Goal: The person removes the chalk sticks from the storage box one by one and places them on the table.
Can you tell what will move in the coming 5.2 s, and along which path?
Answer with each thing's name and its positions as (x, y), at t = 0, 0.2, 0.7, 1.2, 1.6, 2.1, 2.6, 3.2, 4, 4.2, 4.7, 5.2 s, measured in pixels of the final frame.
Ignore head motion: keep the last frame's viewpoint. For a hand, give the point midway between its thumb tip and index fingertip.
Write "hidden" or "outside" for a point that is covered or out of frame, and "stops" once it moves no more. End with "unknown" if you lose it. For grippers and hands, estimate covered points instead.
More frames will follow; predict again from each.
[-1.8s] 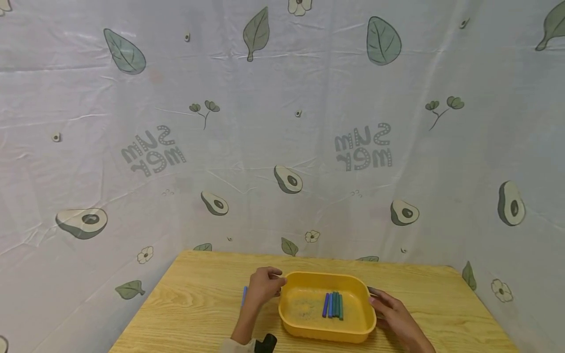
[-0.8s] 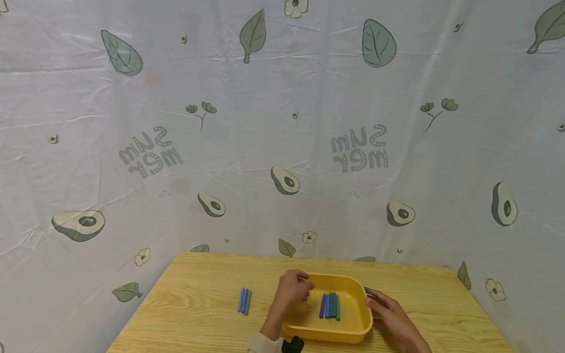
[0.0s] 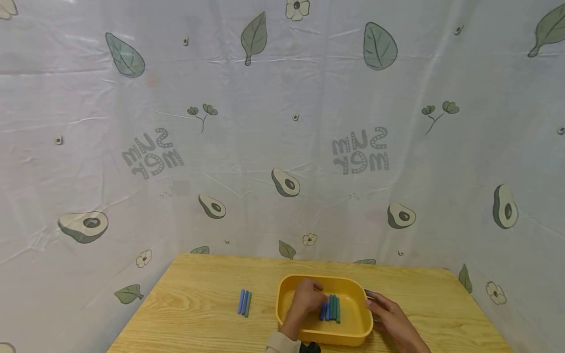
dark blue chalk stick: (322, 311) (322, 311) (322, 312) (321, 311) (322, 307) (322, 305) (320, 300) (311, 293) (290, 285) (283, 284) (263, 284) (247, 288)
left hand: (331, 295) (331, 298) (331, 300) (329, 300) (330, 300) (330, 298) (328, 294) (319, 287) (296, 278) (290, 277) (269, 277) (252, 281)

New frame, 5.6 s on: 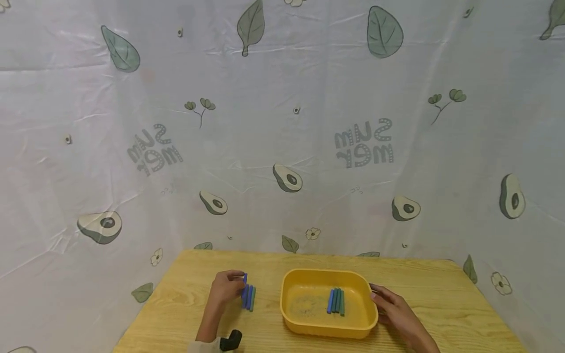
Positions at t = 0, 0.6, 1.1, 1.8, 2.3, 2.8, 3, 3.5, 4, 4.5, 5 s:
dark blue chalk stick: (245, 285) (242, 290) (242, 295) stops
left hand: (248, 279) (246, 283) (247, 288) (247, 286) (254, 280) (273, 276) (279, 276) (294, 275) (309, 275) (323, 278) (331, 282)

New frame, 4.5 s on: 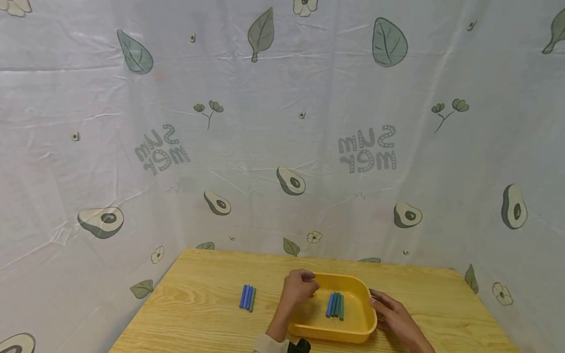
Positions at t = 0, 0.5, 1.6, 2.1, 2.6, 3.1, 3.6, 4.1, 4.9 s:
light blue chalk stick: (329, 305) (329, 305) (329, 305) (329, 309) (329, 307) (330, 301) (324, 294) (316, 287) (297, 278)
left hand: (323, 281) (332, 285) (339, 302) (330, 301) (333, 302) (336, 295) (331, 287) (323, 281) (303, 273)

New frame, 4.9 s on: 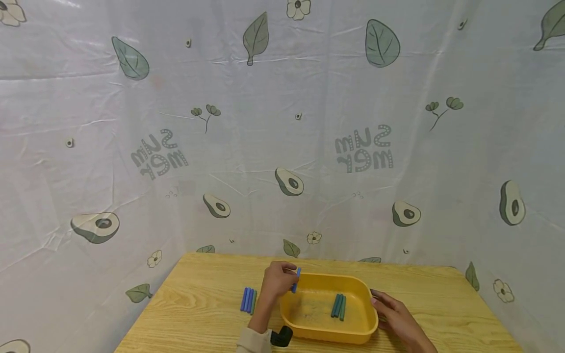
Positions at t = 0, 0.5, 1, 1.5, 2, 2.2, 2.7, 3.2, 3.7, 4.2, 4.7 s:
light blue chalk stick: (297, 279) (281, 280) (265, 285) (248, 289) (242, 294) (240, 296) stops
left hand: (303, 274) (287, 273) (271, 278) (253, 284) (247, 288) (246, 290) (246, 290) (248, 287) (269, 278) (287, 273) (309, 276)

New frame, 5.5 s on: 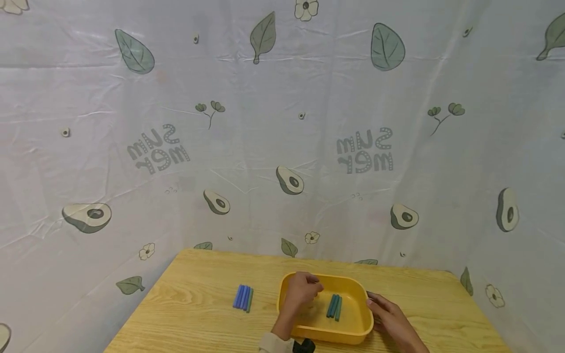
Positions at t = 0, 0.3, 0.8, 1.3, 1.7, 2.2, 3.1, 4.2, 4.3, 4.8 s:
teal chalk stick: (330, 306) (330, 306) (330, 306) (331, 308) (330, 308) (330, 307) (318, 293) (276, 279) (271, 281) (242, 286)
left hand: (327, 284) (332, 287) (339, 296) (339, 303) (336, 302) (336, 303) (326, 286) (283, 274) (277, 275) (247, 280)

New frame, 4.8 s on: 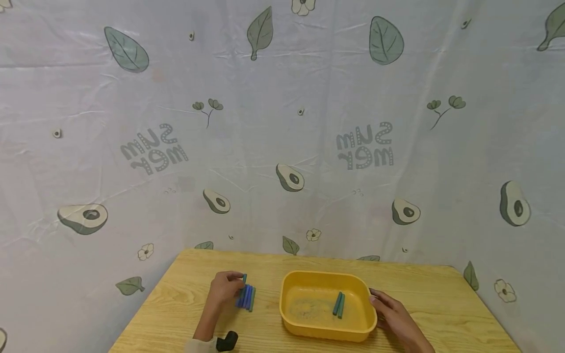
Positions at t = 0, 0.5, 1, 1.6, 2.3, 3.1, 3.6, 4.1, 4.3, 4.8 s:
teal chalk stick: (244, 285) (237, 292) stops
left hand: (249, 279) (242, 285) (242, 287) (243, 286) (263, 274) (310, 274) (332, 278) (343, 285) (345, 288) (346, 294)

